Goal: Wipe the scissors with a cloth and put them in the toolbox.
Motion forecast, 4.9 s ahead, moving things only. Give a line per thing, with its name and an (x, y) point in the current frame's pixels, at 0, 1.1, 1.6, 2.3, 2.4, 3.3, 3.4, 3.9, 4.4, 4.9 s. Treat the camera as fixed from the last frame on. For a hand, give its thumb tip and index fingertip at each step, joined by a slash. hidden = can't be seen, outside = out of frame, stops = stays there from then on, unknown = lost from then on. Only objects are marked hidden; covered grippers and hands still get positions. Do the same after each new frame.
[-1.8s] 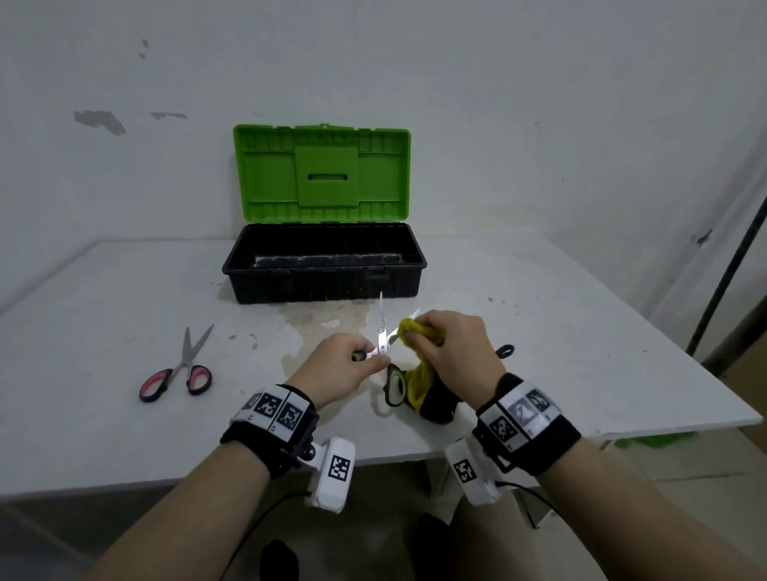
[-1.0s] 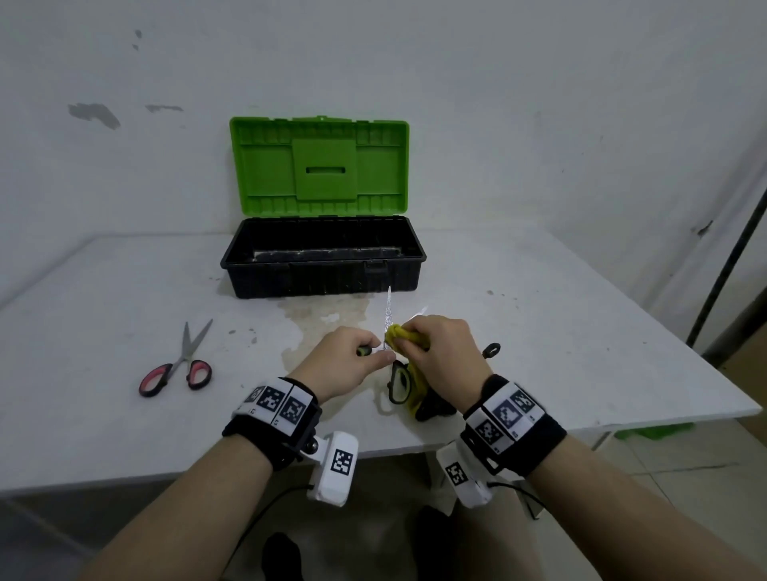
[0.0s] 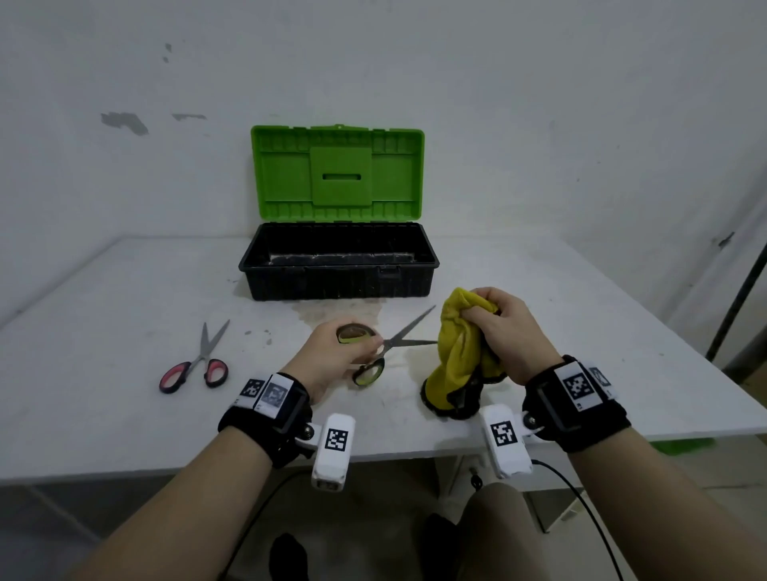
green and black scissors: (386, 345) (378, 338) (379, 327) (391, 330) (399, 330) (398, 332) (398, 330) (398, 332) (398, 335) (383, 339)
yellow and black cloth: (459, 355) (427, 368) (408, 361) (417, 363) (426, 362) (444, 356) (427, 364) (445, 354) (451, 352) (434, 372)
left hand: (383, 339)/(380, 337) (379, 326)/(382, 331) (383, 323)/(389, 324) (390, 323)/(396, 326) (391, 323)/(395, 325) (388, 324)/(394, 326) (391, 323)/(397, 326) (386, 324)/(392, 328) (391, 329)/(397, 334) (357, 310)/(372, 332)
right hand: (465, 307)/(461, 301) (409, 335)/(405, 319) (393, 338)/(396, 326) (416, 331)/(409, 332) (428, 314)/(418, 320) (442, 304)/(437, 313) (425, 317)/(419, 327) (446, 303)/(439, 312) (456, 295)/(450, 309) (421, 324)/(423, 324)

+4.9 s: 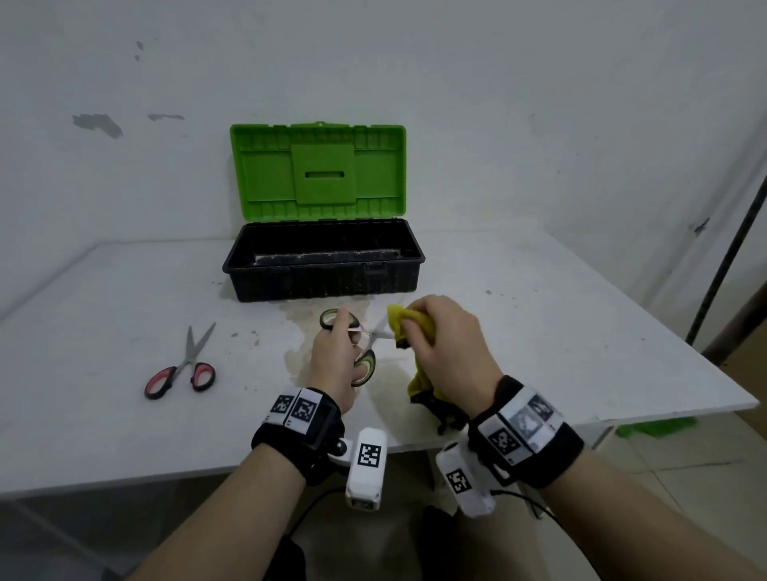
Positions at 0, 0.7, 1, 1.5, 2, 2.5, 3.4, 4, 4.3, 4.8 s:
green and black scissors: (370, 335) (370, 338) (366, 338) (366, 342) (378, 340) (372, 329) (373, 324) (374, 323) (376, 325) (393, 344)
yellow and black cloth: (422, 365) (400, 353) (401, 359) (405, 371) (437, 372) (439, 375) (443, 356) (446, 362) (437, 378) (434, 365)
left hand: (343, 308)/(360, 329) (357, 309)/(370, 328) (357, 308)/(371, 329) (356, 312)/(368, 334) (346, 313)/(363, 332) (364, 311)/(366, 326) (370, 327)/(375, 324) (375, 326)/(382, 333) (375, 323)/(386, 336) (394, 338)/(385, 358)
right hand: (407, 318)/(409, 318) (380, 326)/(384, 331) (379, 336)/(381, 336) (388, 348)/(379, 351) (414, 321)/(409, 321) (424, 318)/(421, 327) (429, 297)/(424, 294) (433, 309)/(427, 300) (420, 327)/(415, 329) (410, 340)/(404, 328)

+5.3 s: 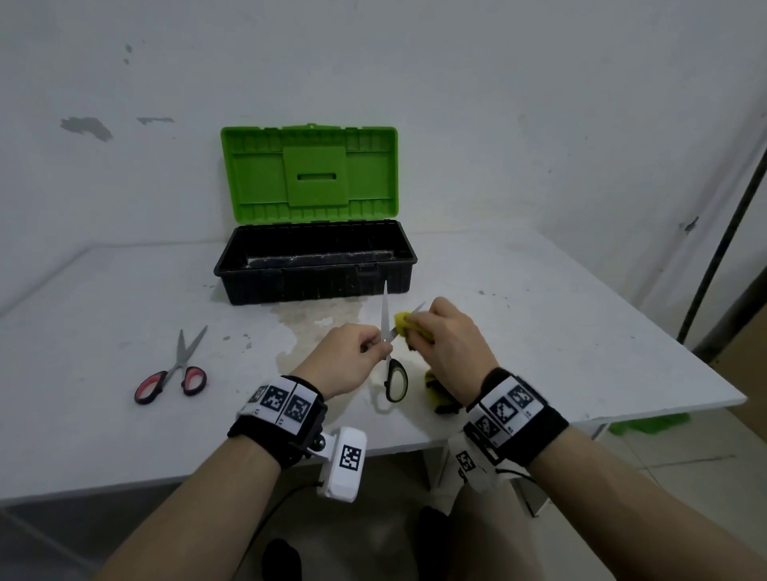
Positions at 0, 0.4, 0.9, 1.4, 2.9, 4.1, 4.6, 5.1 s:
green and black scissors: (388, 343) (393, 347) (383, 350) (388, 352) (389, 366) (392, 365) (389, 351) (389, 355)
yellow and black cloth: (429, 369) (418, 352) (440, 345) (438, 351) (429, 360) (433, 360) (418, 374) (408, 369)
left hand: (391, 341)/(379, 362) (393, 344)/(388, 365) (385, 348)/(375, 370) (390, 351)/(378, 373) (385, 371)/(385, 385) (391, 366)/(390, 382) (373, 345)/(374, 349) (369, 337)/(370, 346)
right hand: (406, 330)/(408, 332) (404, 331)/(408, 331) (429, 306)/(434, 311) (425, 308)/(429, 321) (413, 316)/(418, 319) (404, 311)/(415, 326) (402, 338)/(408, 342) (393, 352)/(399, 349)

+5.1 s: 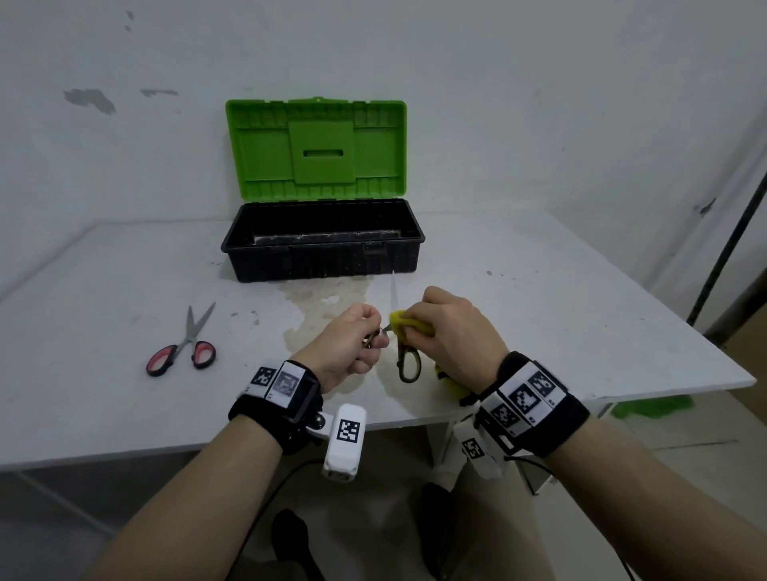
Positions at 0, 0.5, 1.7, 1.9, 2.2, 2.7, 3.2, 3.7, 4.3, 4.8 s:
green and black scissors: (397, 332) (390, 313) (388, 311) (385, 304) (392, 299) (400, 284) (393, 259) (376, 258) (369, 208) (314, 217)
yellow and black cloth: (419, 337) (425, 337) (433, 356) (486, 349) (503, 308) (496, 307) (496, 307) (496, 307) (496, 307) hidden
left hand: (376, 314)/(377, 323) (385, 309)/(393, 323) (380, 309)/(395, 320) (376, 300)/(390, 311) (384, 297)/(398, 307) (392, 284)/(407, 291) (369, 282)/(375, 279) (367, 281)/(371, 278) (295, 220)/(293, 216) (235, 220)/(240, 227)
right hand: (401, 328)/(407, 326) (397, 320)/(405, 324) (414, 348)/(415, 351) (456, 303)/(454, 306) (485, 254)/(483, 259) (451, 296)/(458, 288) (411, 278)/(413, 277) (376, 274)/(392, 278) (365, 224)/(385, 243) (311, 223)/(332, 223)

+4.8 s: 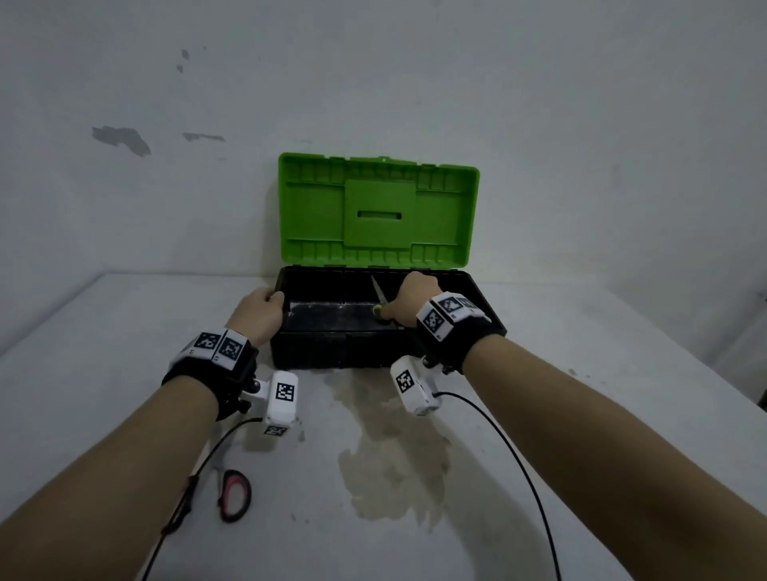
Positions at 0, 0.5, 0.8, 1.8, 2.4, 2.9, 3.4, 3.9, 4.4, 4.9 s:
red and black scissors: (223, 482) (223, 482) (223, 482) (242, 454) (488, 500) (505, 506) (497, 500) (496, 507) (512, 499) (529, 514)
yellow and black cloth: hidden hidden hidden (700, 562) outside outside outside outside outside outside
left hand: (280, 292)/(282, 298) (281, 292)/(287, 298) (277, 304)/(263, 300) (228, 450)/(216, 458) (475, 489)/(473, 497) (495, 494)/(488, 506) (488, 489)/(483, 505) (487, 494)/(478, 506) (511, 489)/(478, 499) (516, 493)/(503, 511)
right hand: (375, 305)/(404, 309) (367, 323)/(372, 318) (356, 306)/(381, 312) (566, 465)/(607, 463) (582, 431)/(572, 444) (572, 435)/(564, 421) (531, 557)/(522, 496) (542, 470)/(521, 433) (516, 486)/(506, 460) (531, 476)/(537, 463)

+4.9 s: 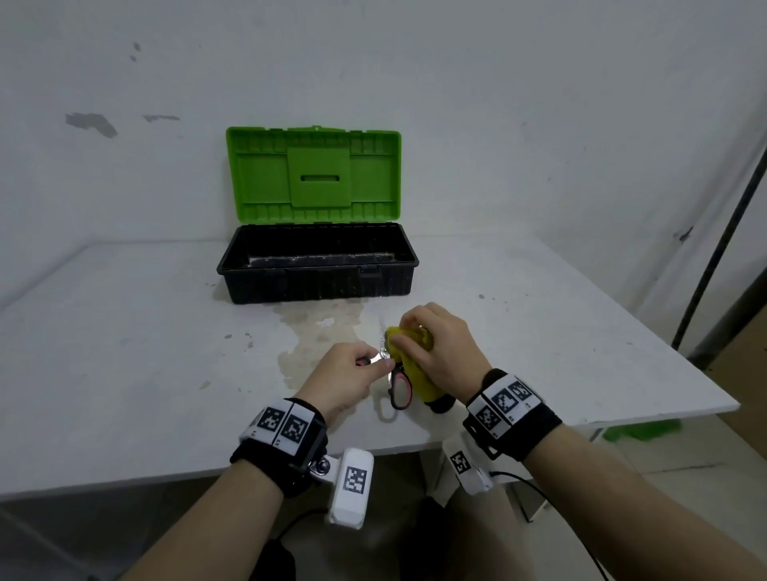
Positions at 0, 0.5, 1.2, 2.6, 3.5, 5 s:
red and black scissors: (387, 357) (398, 355) (389, 356) (395, 362) (387, 377) (395, 376)
yellow and black cloth: (417, 369) (434, 359) (446, 337) (460, 335) (424, 399) (443, 357)
left hand: (392, 356)/(385, 370) (402, 356)/(398, 369) (395, 359)/(390, 372) (397, 365)/(391, 380) (396, 379)/(373, 393) (404, 385)/(391, 397)
right hand: (395, 337)/(402, 331) (419, 318)/(423, 321) (444, 308)/(442, 300) (458, 301)/(460, 296) (388, 375)/(381, 365) (426, 315)/(423, 316)

